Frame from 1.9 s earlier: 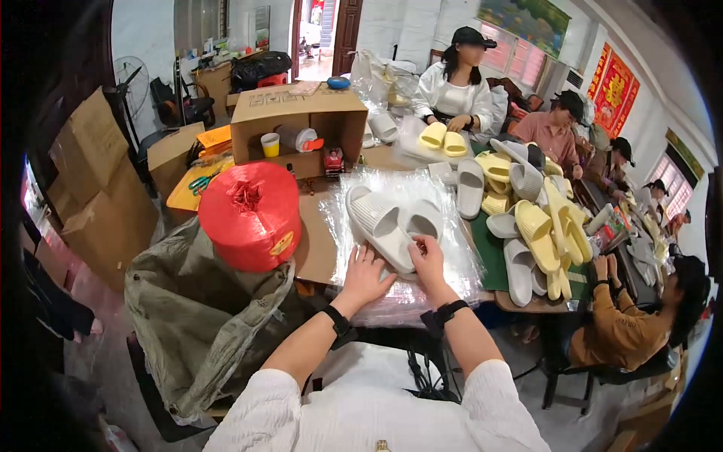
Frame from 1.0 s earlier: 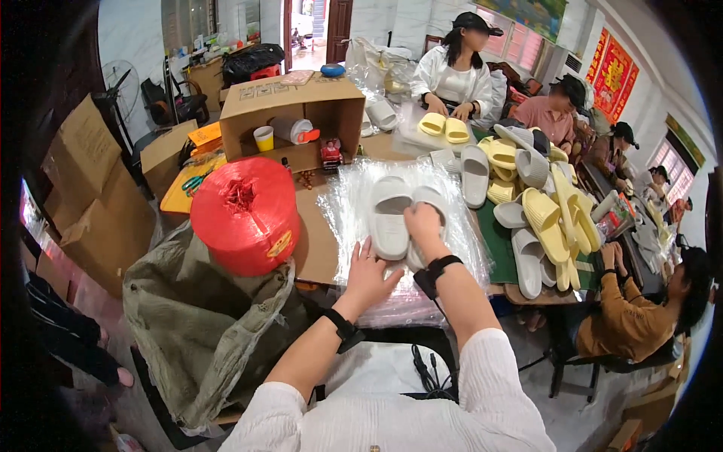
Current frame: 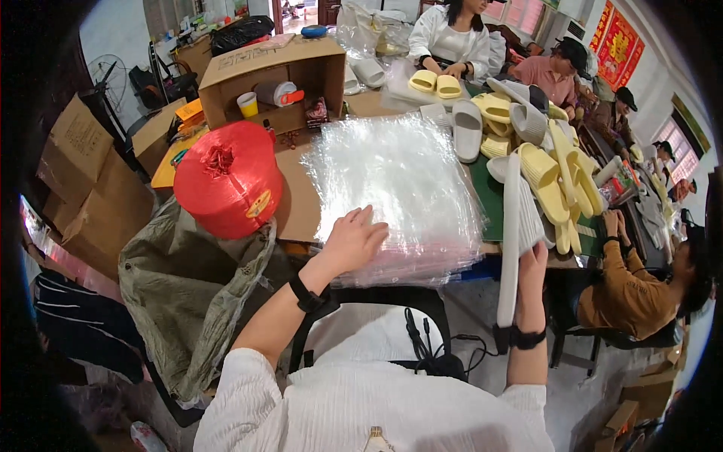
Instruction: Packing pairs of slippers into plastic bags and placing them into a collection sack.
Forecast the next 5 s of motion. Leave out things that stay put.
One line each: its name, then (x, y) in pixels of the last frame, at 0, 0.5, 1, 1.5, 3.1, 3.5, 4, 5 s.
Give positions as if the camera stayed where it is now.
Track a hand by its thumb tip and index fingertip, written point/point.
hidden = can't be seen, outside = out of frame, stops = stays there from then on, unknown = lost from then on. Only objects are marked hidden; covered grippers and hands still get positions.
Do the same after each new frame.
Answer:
gray slipper: (515, 232) (511, 265) (446, 294) (404, 256) (374, 193) (374, 193) (386, 180) (227, 200)
gray slipper: (445, 197) (454, 215) (465, 239) (452, 230) (418, 197) (418, 197) (424, 192) (299, 187)
clear plastic bag: (392, 192) (396, 193) (394, 192) (397, 198) (396, 198) (395, 195) (403, 187) (264, 183)
left hand: (380, 240)/(383, 224) (400, 250)/(401, 226) (396, 226)/(398, 224) (420, 243)/(426, 235) (351, 238)/(342, 240) (356, 220)/(346, 235) (385, 210)/(361, 201) (259, 278)/(245, 246)
right hand: (520, 240)/(522, 232) (512, 269)/(513, 251) (469, 289)/(467, 271) (423, 244)/(435, 242) (468, 227)/(465, 237) (433, 227)/(438, 216) (419, 230)/(443, 210) (393, 294)/(398, 264)

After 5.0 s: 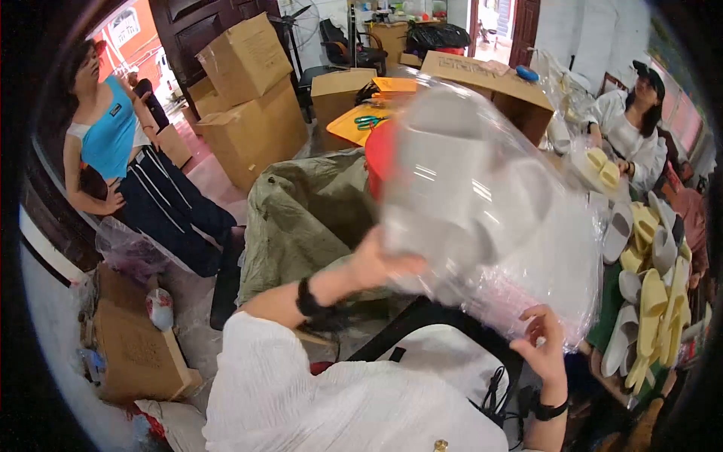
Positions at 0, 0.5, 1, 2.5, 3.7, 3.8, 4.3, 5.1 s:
gray slipper: (435, 186) (334, 228) hidden hidden hidden hidden hidden hidden
gray slipper: (503, 215) (347, 237) hidden hidden hidden hidden hidden hidden
yellow slipper: hidden hidden hidden (531, 254) (545, 278) (547, 279) (602, 333) (585, 356)
yellow slipper: hidden hidden hidden (572, 250) (582, 278) (583, 279) hidden hidden
clear plastic bag: (469, 192) (336, 228) hidden hidden hidden hidden hidden hidden
left hand: (421, 266)/(424, 233) (334, 259)/(329, 250) (307, 277)/(305, 274) (506, 318)/(519, 292) (509, 317)/(531, 288) (509, 317)/(530, 289) (517, 311)/(531, 283) (517, 299)/(526, 290)
right hand: (508, 342)/(527, 320) (591, 345)/(590, 347) (604, 349)/(605, 349) (538, 323)/(543, 300) (559, 279)/(569, 281) (560, 280)/(566, 287) (609, 335)/(606, 337) (590, 360)/(592, 352)

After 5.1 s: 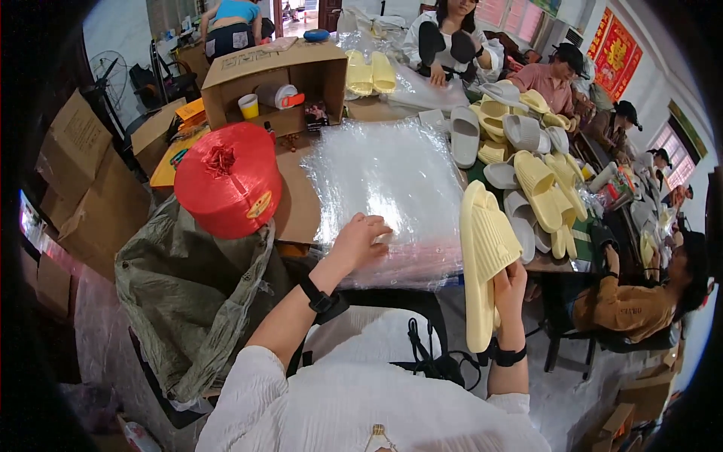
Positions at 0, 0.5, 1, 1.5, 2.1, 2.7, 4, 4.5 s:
yellow slipper: (485, 260) (439, 291) (410, 277) (379, 191) (370, 202) (370, 202) (372, 231) (376, 243)
yellow slipper: hidden (460, 231) (446, 243) (425, 191) (414, 205) (414, 205) (418, 234) (423, 246)
clear plastic bag: (386, 198) (384, 196) (387, 199) (397, 198) (396, 213) (390, 215) (395, 230) (398, 242)
left hand: (383, 247)/(387, 233) (390, 230)/(391, 225) (414, 247)/(417, 242) (404, 267)/(410, 260) (338, 268)/(333, 236) (326, 261)/(333, 247) (343, 272)/(339, 281) (352, 276)/(354, 274)
right hand: (495, 259)/(493, 250) (459, 286)/(457, 274) (427, 264)/(438, 266) (399, 187)/(406, 190) (469, 277)/(475, 264) (456, 285)/(447, 271) (460, 275)/(462, 280) (433, 285)/(434, 284)

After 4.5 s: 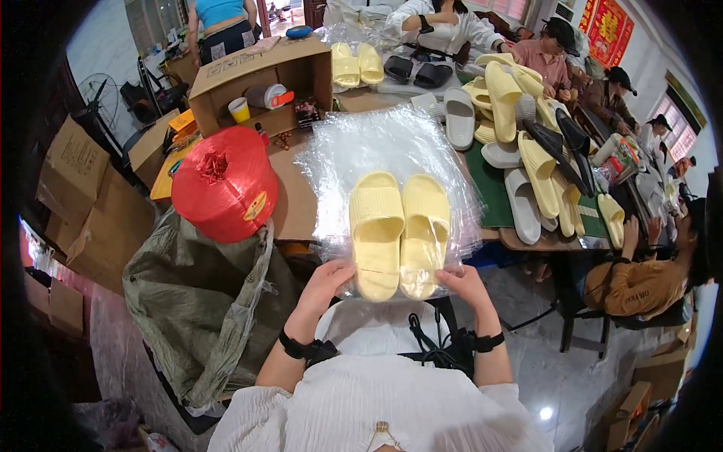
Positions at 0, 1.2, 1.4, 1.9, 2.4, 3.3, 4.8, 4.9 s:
yellow slipper: (376, 234) (314, 200) (247, 191) (133, 285) (229, 301) hidden hidden hidden
yellow slipper: (424, 234) (389, 176) (301, 164) (172, 275) (236, 293) hidden hidden hidden
black slipper: (554, 155) (554, 155) (554, 155) (554, 155) (554, 155) (554, 155) (360, 208) (356, 212)
clear plastic bag: (399, 232) (357, 191) (277, 175) (157, 281) (233, 298) hidden hidden hidden
clear plastic bag: hidden hidden (392, 187) (392, 187) (392, 187) (383, 192) (384, 201) (384, 201)
stack of clear plastic bags: (390, 190) (390, 190) (390, 190) (390, 190) (390, 190) (384, 199) (386, 207) (386, 207)
left hand: (354, 269)/(356, 267) (337, 271)/(346, 247) (253, 242)/(271, 222) (136, 328)/(140, 314) (220, 303)/(197, 288) (348, 212)/(313, 195) (378, 249)/(373, 218) (379, 248)/(375, 218)
right hand: (437, 272)/(439, 271) (428, 248)/(427, 218) (410, 239)/(418, 213) (414, 240)/(422, 213) (411, 240)/(419, 215) (444, 210)/(456, 198) (407, 252)/(397, 238) (394, 264)/(383, 251)

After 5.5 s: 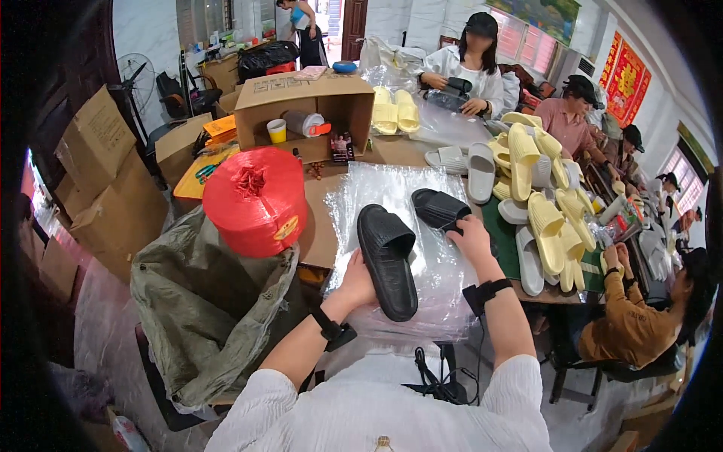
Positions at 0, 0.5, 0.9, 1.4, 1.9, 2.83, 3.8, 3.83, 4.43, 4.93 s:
black slipper: (387, 260) (387, 260) (387, 260) (396, 264) (415, 248) (523, 287) (446, 324) (442, 324) (440, 314) (408, 281)
black slipper: (446, 214) (448, 229) (454, 260) (442, 257) (460, 241) hidden (461, 279) (457, 277) (469, 275) (451, 255)
left hand: (392, 280)/(392, 256) (382, 278)/(383, 258) (378, 281)/(380, 263) (377, 279)/(379, 260) (389, 285)/(389, 255) (403, 279)/(408, 249) (406, 260)/(409, 255) (406, 255)/(409, 250) (423, 265)/(427, 257) (437, 287)/(451, 273)
right hand: (449, 234)/(459, 224) (430, 232)/(442, 229) (443, 245)/(454, 249) (407, 265)/(429, 262) (434, 243)/(446, 253) (533, 292)/(529, 290) (464, 325)/(469, 325) (457, 329)/(462, 328) (450, 293)/(466, 301) (433, 278)/(437, 274)

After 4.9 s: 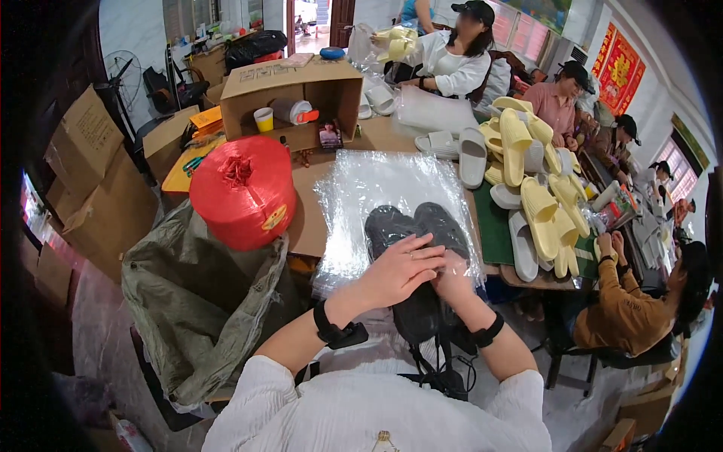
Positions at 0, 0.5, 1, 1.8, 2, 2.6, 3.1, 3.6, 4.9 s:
black slipper: (401, 271) (401, 220) (394, 236) (388, 243) (391, 241) stops
black slipper: (445, 243) (447, 215) (437, 231) stops
left hand: (431, 275)/(444, 261) (422, 294)/(440, 284) (340, 189)/(332, 178) (305, 173)/(302, 171) (351, 162)/(347, 160) outside outside outside outside
right hand: (427, 266)/(431, 262) (423, 216)/(434, 224) (408, 224)/(422, 227) (406, 241)/(423, 248) (408, 237)/(425, 241) (409, 235)/(424, 231) stops

